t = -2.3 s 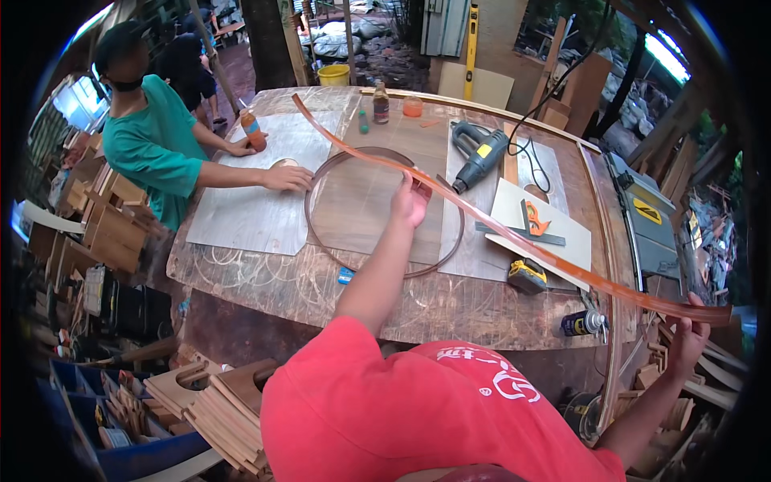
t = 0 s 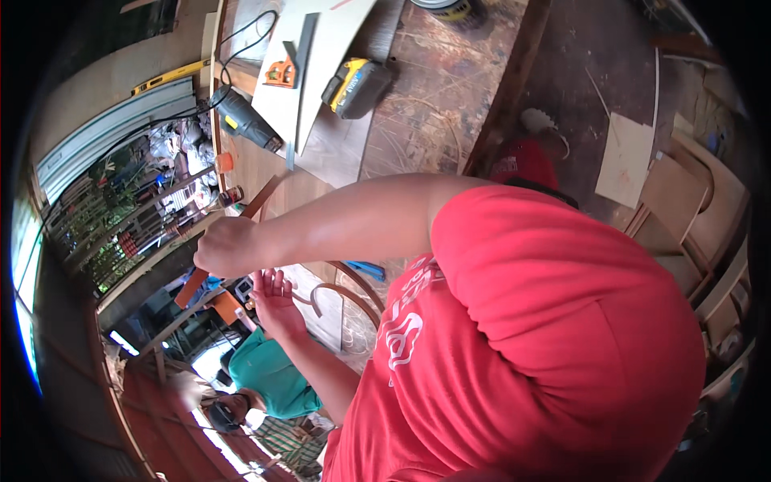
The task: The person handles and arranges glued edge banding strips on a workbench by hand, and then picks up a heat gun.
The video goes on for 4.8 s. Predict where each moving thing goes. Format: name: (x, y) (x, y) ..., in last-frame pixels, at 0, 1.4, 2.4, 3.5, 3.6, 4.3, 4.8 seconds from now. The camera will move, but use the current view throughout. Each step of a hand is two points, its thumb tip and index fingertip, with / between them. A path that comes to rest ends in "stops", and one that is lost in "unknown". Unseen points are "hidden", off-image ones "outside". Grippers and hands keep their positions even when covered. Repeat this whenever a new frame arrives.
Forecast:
orange-brown glued edge banding strip: (257, 202) (258, 283) (270, 192) (266, 195) (264, 197) (268, 203) (285, 198)
left hand: (250, 291)/(257, 265) (313, 297)/(322, 284) (301, 288)/(306, 291) (222, 281)/(223, 284) (211, 276)/(210, 282) (170, 271)/(178, 279) (198, 262)/(203, 268)
right hand: (214, 270)/(217, 259) (244, 225)/(240, 212) (283, 175)/(275, 166) (298, 205)/(285, 193) (296, 202)/(288, 188) (325, 161)/(319, 148) (335, 169)/(317, 149)

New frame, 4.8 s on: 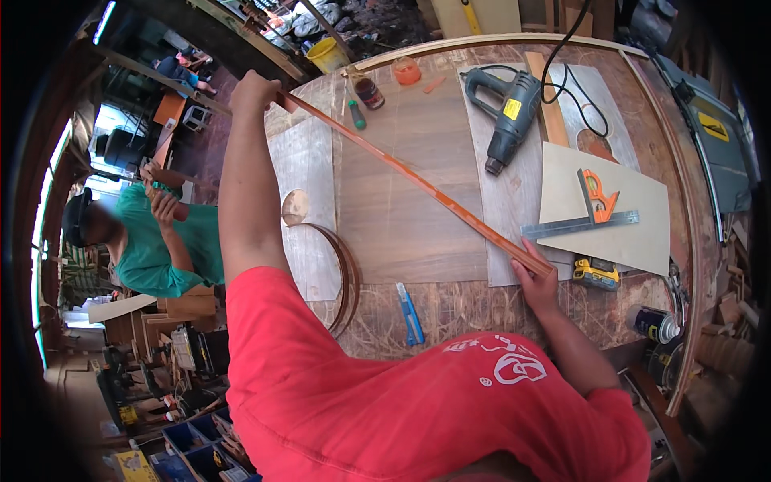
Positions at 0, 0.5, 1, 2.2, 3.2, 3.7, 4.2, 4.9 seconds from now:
orange-brown glued edge banding strip: (404, 170) (419, 176) (413, 168) (409, 167) (390, 146) stops
left hand: (277, 83)/(269, 93) (282, 91)/(265, 88) (275, 85)/(255, 88) (291, 81)/(277, 76) (404, 299)/(401, 278) (444, 338)/(445, 332) (439, 362)/(442, 373) (365, 361)/(373, 351)
right hand: (515, 262)/(526, 235) (523, 273)/(545, 239) (531, 285)/(552, 251) (512, 257)/(532, 221) (539, 284)/(552, 250) (527, 319)/(520, 312) (529, 314)/(520, 307) (443, 278)/(458, 244)

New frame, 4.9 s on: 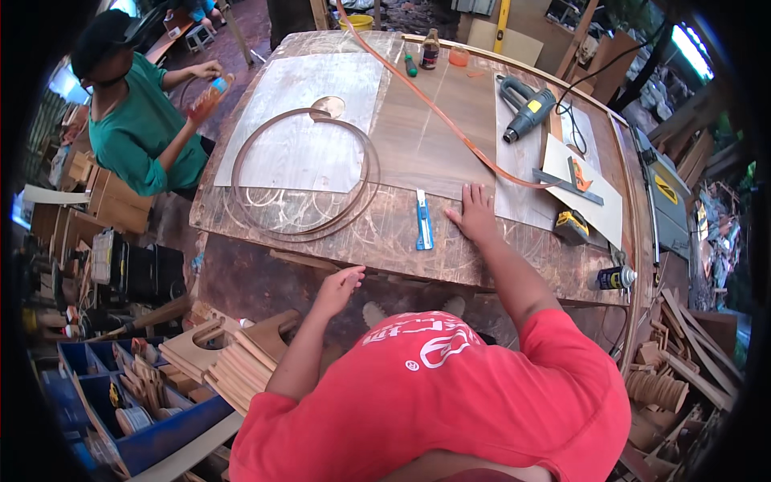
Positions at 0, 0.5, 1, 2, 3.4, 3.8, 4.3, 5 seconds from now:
coil of brown edge banding: (305, 174) (305, 174) (305, 174) (304, 180) (300, 72) (305, 76) stops
left hand: (357, 271)/(362, 266) (376, 260)/(380, 256) (410, 252)/(415, 244) (253, 213)/(247, 211) (285, 204)/(282, 199) (283, 203)/(280, 199) (282, 198)/(279, 197) (281, 195)/(278, 193)
right hand: (449, 208)/(468, 183) (465, 242)/(477, 211) (470, 261)/(475, 230) (350, 233)/(332, 205) (316, 90)/(312, 92) (308, 112)/(305, 97) (269, 150)/(272, 137) (290, 129)/(290, 126)

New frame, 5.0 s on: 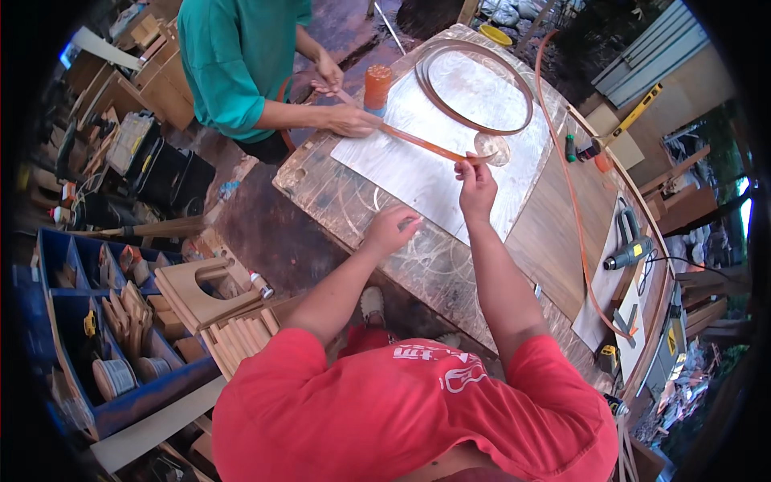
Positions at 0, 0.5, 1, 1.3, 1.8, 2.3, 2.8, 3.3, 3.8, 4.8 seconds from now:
orange-brown glued edge banding strip: (392, 131) (398, 134) (389, 130) (392, 130) (396, 133) (405, 136) (454, 167) (502, 207) (551, 255) (608, 330)
left hand: (420, 220)/(415, 214) (415, 159)/(433, 157) (418, 146)/(430, 140) (420, 147)/(431, 143) (422, 148)/(433, 144) (442, 157)/(452, 153) (486, 190)/(495, 185) (530, 231)/(538, 224) (563, 266)/(570, 258) (597, 332)/(609, 321)
right hand: (469, 159)/(467, 152) (482, 175)/(480, 166) unknown

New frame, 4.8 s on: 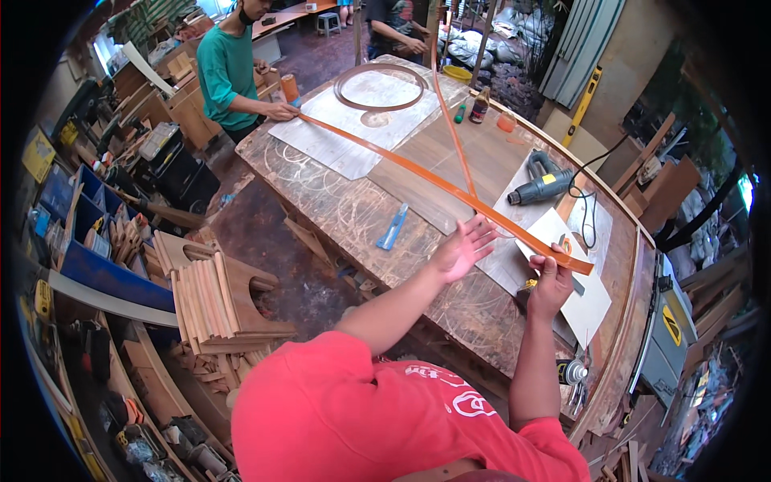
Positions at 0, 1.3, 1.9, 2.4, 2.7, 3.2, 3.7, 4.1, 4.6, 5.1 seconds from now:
orange-brown glued edge banding strip: (404, 161) (443, 186) (505, 225) (517, 222) (504, 188) (480, 155) (477, 146) stops
left hand: (454, 217)/(480, 214) (384, 153)/(396, 149) (444, 173)/(455, 173) (462, 155)/(473, 157) (459, 126)/(471, 131) (454, 97)/(464, 103) stops
right hand: (549, 254)/(553, 243) (631, 317)/(634, 304) (664, 385)/(669, 371) (639, 423)/(646, 409) (621, 421)/(628, 409) (570, 373)/(581, 363) (555, 334)/(565, 329) (551, 315)/(561, 314) (543, 302)/(553, 302) (541, 289)/(551, 288)

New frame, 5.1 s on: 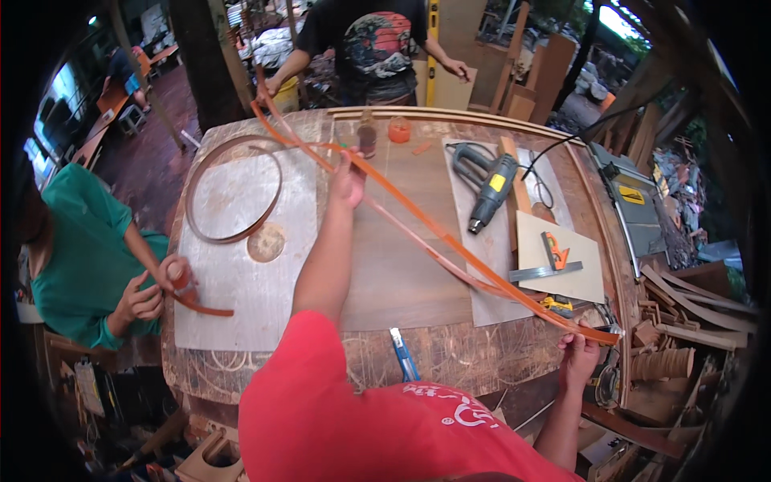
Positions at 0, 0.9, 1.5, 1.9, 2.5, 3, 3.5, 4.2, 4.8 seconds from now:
orange-brown glued edge banding strip: (422, 217) (395, 224) (388, 229) (378, 241) (402, 252) (391, 255) (382, 236) (401, 239) (396, 234)
left hand: (341, 150)/(351, 147) (338, 173)/(349, 171) (331, 184)/(348, 186) (344, 215)/(345, 215) (368, 238)/(359, 234) (366, 228)/(362, 226) (353, 198)/(350, 198) (372, 268)/(361, 259) (368, 317)/(356, 303)
right hand: (579, 330)/(581, 318) (553, 327)/(554, 315) (549, 316)/(550, 303) (536, 317)/(538, 302) (540, 335)/(540, 321) (546, 361)/(546, 350) (524, 346)/(525, 334) (509, 338)/(515, 324) (502, 339)/(513, 319)

